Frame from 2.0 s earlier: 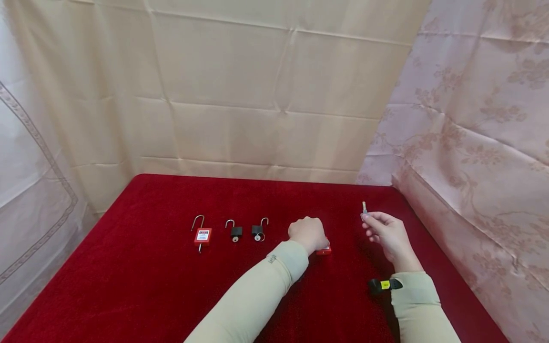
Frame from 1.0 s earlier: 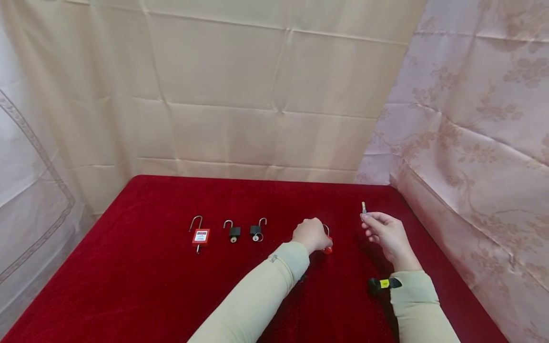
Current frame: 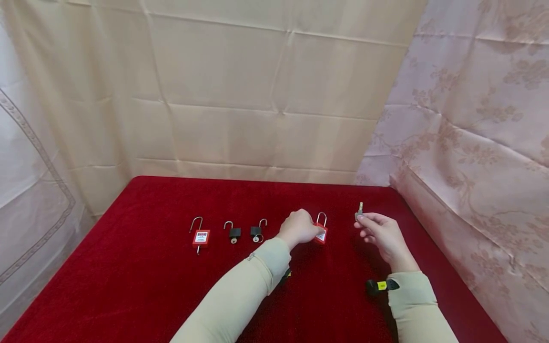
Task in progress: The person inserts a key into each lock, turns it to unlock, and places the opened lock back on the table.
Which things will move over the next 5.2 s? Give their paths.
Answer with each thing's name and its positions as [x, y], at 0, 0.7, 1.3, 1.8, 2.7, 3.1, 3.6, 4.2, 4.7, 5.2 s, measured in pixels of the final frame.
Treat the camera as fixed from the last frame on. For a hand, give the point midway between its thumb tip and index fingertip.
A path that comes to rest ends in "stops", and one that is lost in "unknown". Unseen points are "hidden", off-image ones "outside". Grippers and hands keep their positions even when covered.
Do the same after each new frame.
red padlock with white label: [321, 233] [312, 216] [296, 213] [290, 212] [289, 212] [290, 212] [290, 213] [291, 214] stops
silver key with ring: [359, 212] [345, 210] [330, 214] [321, 219] [300, 230] [291, 238] stops
left hand: [318, 231] [310, 212] [296, 210] [289, 211] [288, 211] [288, 211] [289, 211] stops
right hand: [358, 217] [343, 216] [328, 223] [320, 227] [301, 239] [292, 246] stops

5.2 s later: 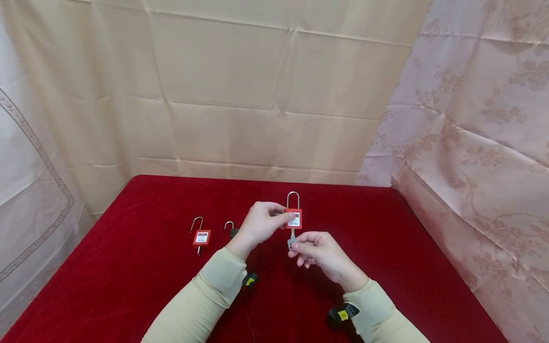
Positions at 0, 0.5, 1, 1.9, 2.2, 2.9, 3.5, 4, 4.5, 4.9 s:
silver key with ring: [292, 240] [293, 239] [295, 238] [298, 237] [300, 238] [296, 231] [293, 225] stops
right hand: [293, 247] [293, 244] [295, 242] [298, 239] [299, 238] [302, 230] [298, 226] stops

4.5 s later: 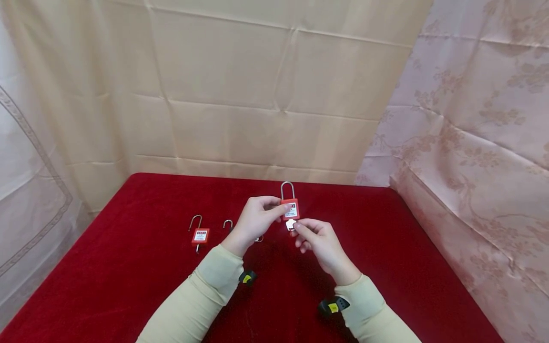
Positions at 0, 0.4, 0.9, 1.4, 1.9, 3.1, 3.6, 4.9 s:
red padlock with white label: [291, 208] [292, 208] [293, 208] [294, 209] [292, 209] [297, 218] [303, 228] [306, 237]
silver key with ring: [291, 225] [292, 225] [294, 226] [294, 228] [292, 227] [295, 236] [300, 246] [302, 255]
left hand: [290, 205] [290, 206] [291, 205] [292, 206] [291, 205] [296, 215] [301, 225] [306, 233]
right hand: [293, 227] [294, 227] [297, 228] [297, 229] [297, 225] [325, 203] [318, 208] [311, 216]

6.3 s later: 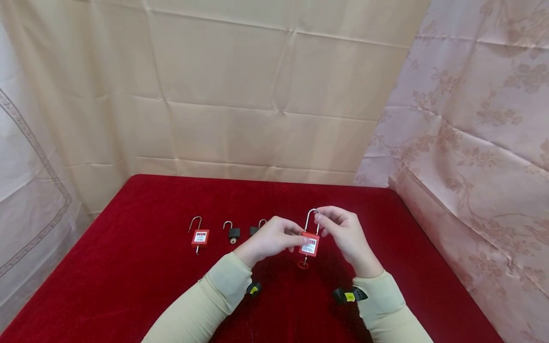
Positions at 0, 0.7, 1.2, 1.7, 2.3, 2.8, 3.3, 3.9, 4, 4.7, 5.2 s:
red padlock with white label: [310, 243] [310, 244] [309, 243] [309, 242] [309, 242] [308, 242] [309, 243] [308, 242] [308, 242] [302, 234] [295, 225]
silver key with ring: [305, 261] [304, 262] [302, 260] [301, 259] [302, 260] [301, 260] [302, 261] [300, 261] [300, 260] [297, 253] [292, 243]
left hand: [308, 239] [309, 240] [308, 239] [308, 238] [308, 238] [308, 238] [308, 239] [307, 238] [307, 237] [302, 230] [294, 222]
right hand: [316, 215] [319, 213] [320, 212] [321, 210] [318, 210] [316, 208] [312, 210] [309, 209] [309, 209] [316, 206] [319, 204]

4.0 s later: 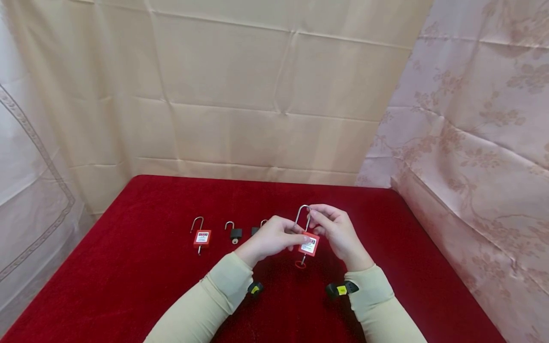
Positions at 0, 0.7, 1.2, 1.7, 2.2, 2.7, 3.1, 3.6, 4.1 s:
red padlock with white label: [310, 243] [303, 235] [297, 226] [294, 223] [293, 222] [297, 225] [298, 230] stops
silver key with ring: [302, 261] [298, 254] [293, 244] [291, 241] [291, 239] [295, 240] [298, 243] stops
left hand: [309, 238] [303, 231] [296, 222] [294, 219] [293, 220] [296, 224] [297, 227] [296, 230] [293, 233]
right hand: [311, 210] [318, 207] [321, 204] [320, 204] [314, 209] [312, 213] [311, 220] [306, 225] [305, 226]

